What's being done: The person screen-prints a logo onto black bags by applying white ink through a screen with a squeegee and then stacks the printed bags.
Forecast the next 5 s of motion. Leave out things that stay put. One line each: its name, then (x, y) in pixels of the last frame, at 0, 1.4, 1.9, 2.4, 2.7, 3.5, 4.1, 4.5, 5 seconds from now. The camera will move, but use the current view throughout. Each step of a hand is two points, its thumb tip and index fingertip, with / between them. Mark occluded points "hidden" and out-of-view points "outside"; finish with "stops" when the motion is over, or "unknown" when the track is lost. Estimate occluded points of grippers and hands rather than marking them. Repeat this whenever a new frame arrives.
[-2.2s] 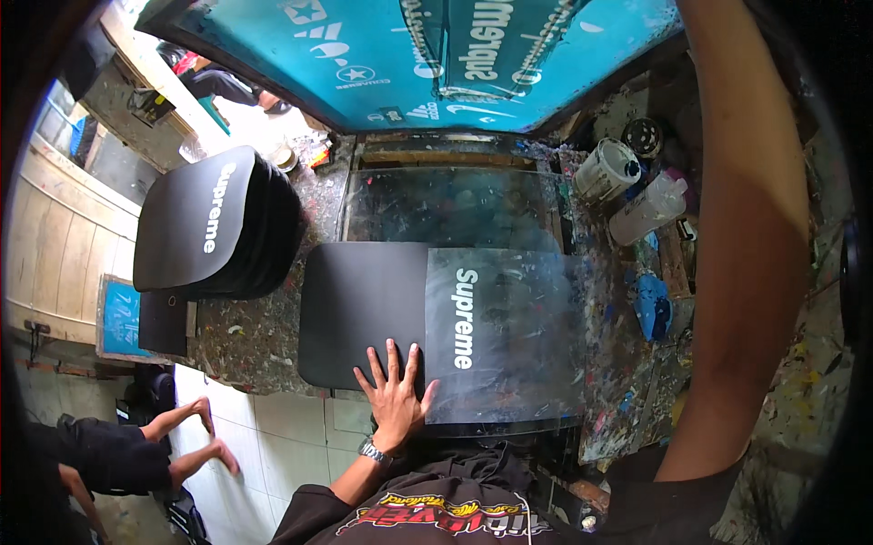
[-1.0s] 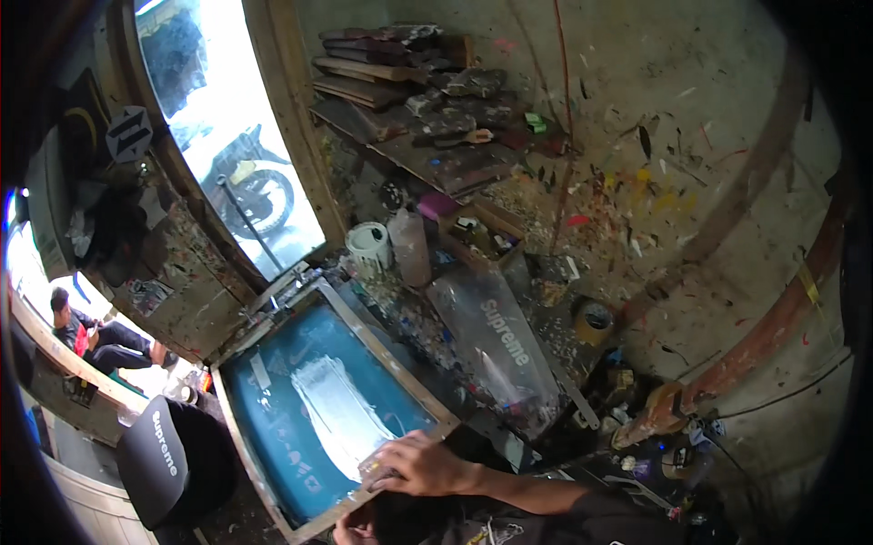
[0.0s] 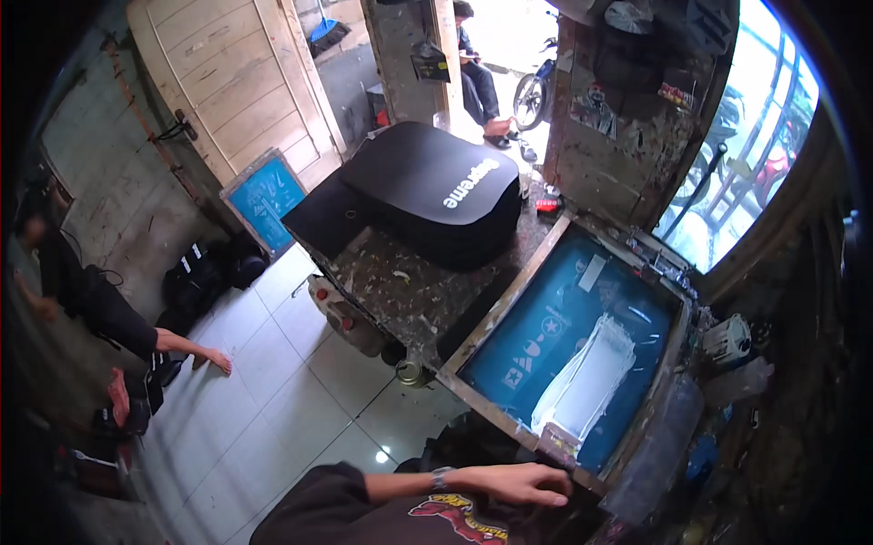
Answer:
roll of packing tape: hidden (611, 473) (612, 464) (618, 467) (631, 465) (620, 460) (620, 450) (617, 461) (635, 470)
left hand: (561, 501)/(566, 493) (572, 491)/(602, 438) (579, 483)/(600, 434) (577, 475)/(595, 432) (582, 469)/(599, 429) (576, 468)/(595, 424) (585, 438)/(597, 426) (587, 429)/(589, 420) (582, 438)/(598, 424)
right hand: (664, 537)/(674, 539) (575, 507)/(600, 497) (581, 486)/(598, 481) (575, 482)/(595, 475) (588, 481)/(606, 475) (586, 470)/(606, 468) (593, 469)/(614, 465) (588, 466)/(612, 462) (575, 472)/(601, 472)

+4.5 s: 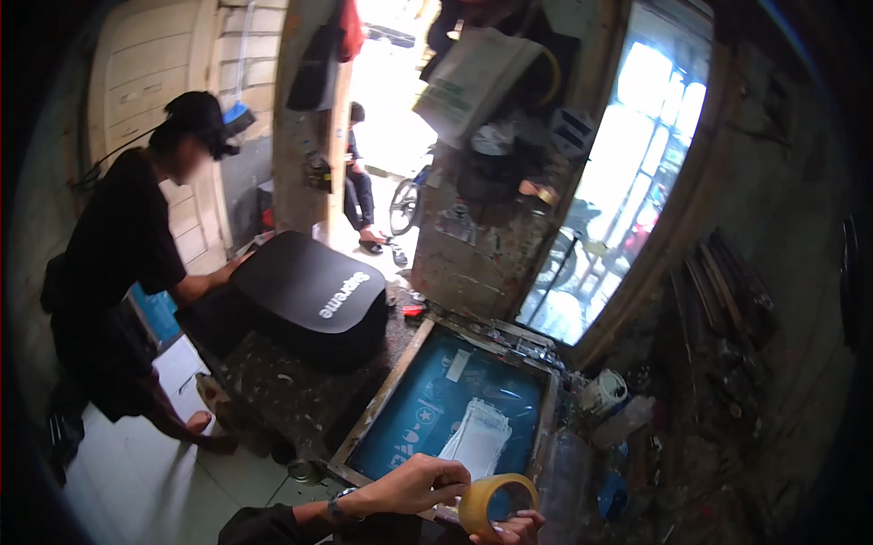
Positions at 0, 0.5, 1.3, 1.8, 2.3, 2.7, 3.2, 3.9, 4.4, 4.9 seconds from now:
roll of packing tape: (498, 508) (505, 511) (480, 509) (483, 506) (474, 497) (513, 520) outside outside outside outside
left hand: (462, 490)/(463, 484) (459, 498)/(470, 484) (422, 504)/(421, 509) (438, 488)/(441, 482) (428, 485)/(432, 484) (487, 498)/(500, 490) (518, 495)/(502, 509) (548, 507)/(554, 506) outside outside
right hand: (479, 520)/(499, 512) (466, 527)/(489, 521) (441, 533)/(467, 526) (433, 532)/(466, 523) (439, 518)/(467, 511) (472, 542)/(500, 522) outside outside outside unknown

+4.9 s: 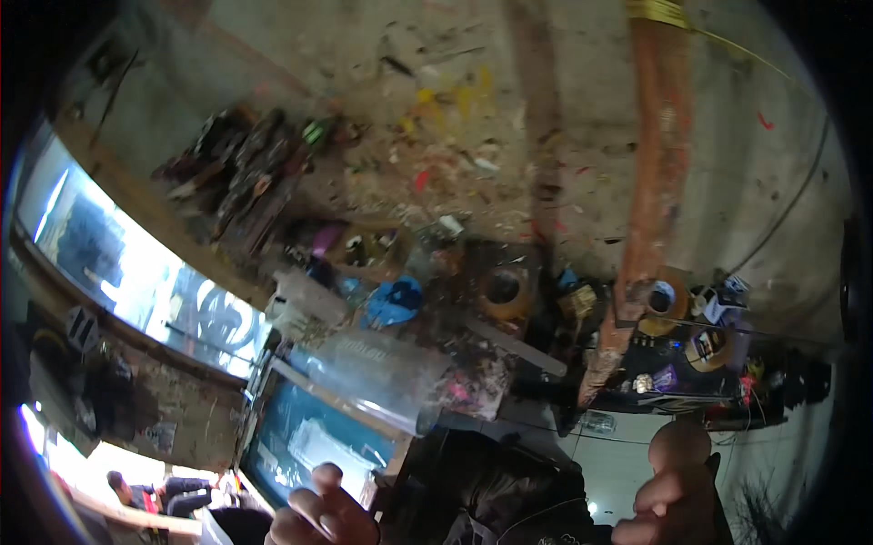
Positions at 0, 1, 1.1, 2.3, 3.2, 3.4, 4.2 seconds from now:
wooden-framed blue printing screen: (321, 443) (321, 443) (321, 443) (321, 443) (321, 443) (321, 443) (309, 466)
small strip of clear tape: hidden (579, 394) (556, 402) hidden (364, 539) (363, 539) hidden
small wooden squeegee: (373, 491) (373, 491) (373, 491) (371, 497) (300, 430) (323, 446) (366, 495)
left hand: outside (487, 355)/(448, 321) (481, 384)/(445, 343) outside/(353, 544) (368, 544)/(359, 542) outside/(359, 544) (336, 543)/(329, 539)
right hand: outside (559, 401)/(563, 389) (541, 409)/(544, 395) (386, 488)/(373, 492) (304, 425)/(298, 427) (327, 438)/(322, 441) (376, 504)/(366, 489)

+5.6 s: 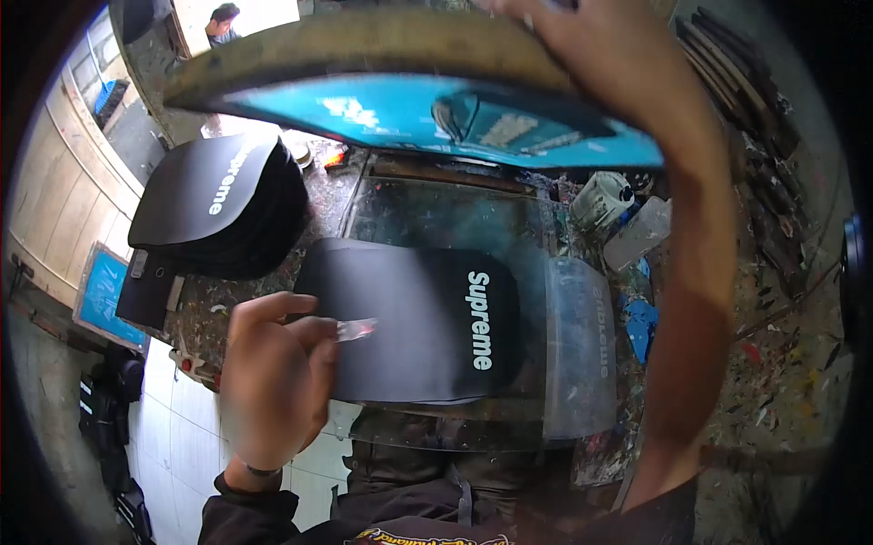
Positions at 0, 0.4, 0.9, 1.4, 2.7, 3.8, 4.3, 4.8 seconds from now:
wooden-framed blue printing screen: (436, 106) (445, 56) (449, 48) (454, 39) (455, 42) (524, 88) (479, 115) (495, 78)
small strip of clear tape: (356, 328) (459, 279) (472, 71) (486, 56) (493, 29) hidden hidden hidden
left hand: (320, 340)/(314, 325) (439, 286)/(438, 269) (467, 60)/(461, 55) (482, 41)/(481, 40) (493, 18)/(482, 15) (500, 18)/outside (397, 233)/(359, 181) (314, 381)/(304, 388)
right hand: outside/(549, 30) outside outside outside outside (502, 31)/(529, 53) (526, 341)/(530, 291) (522, 329)/(518, 274)

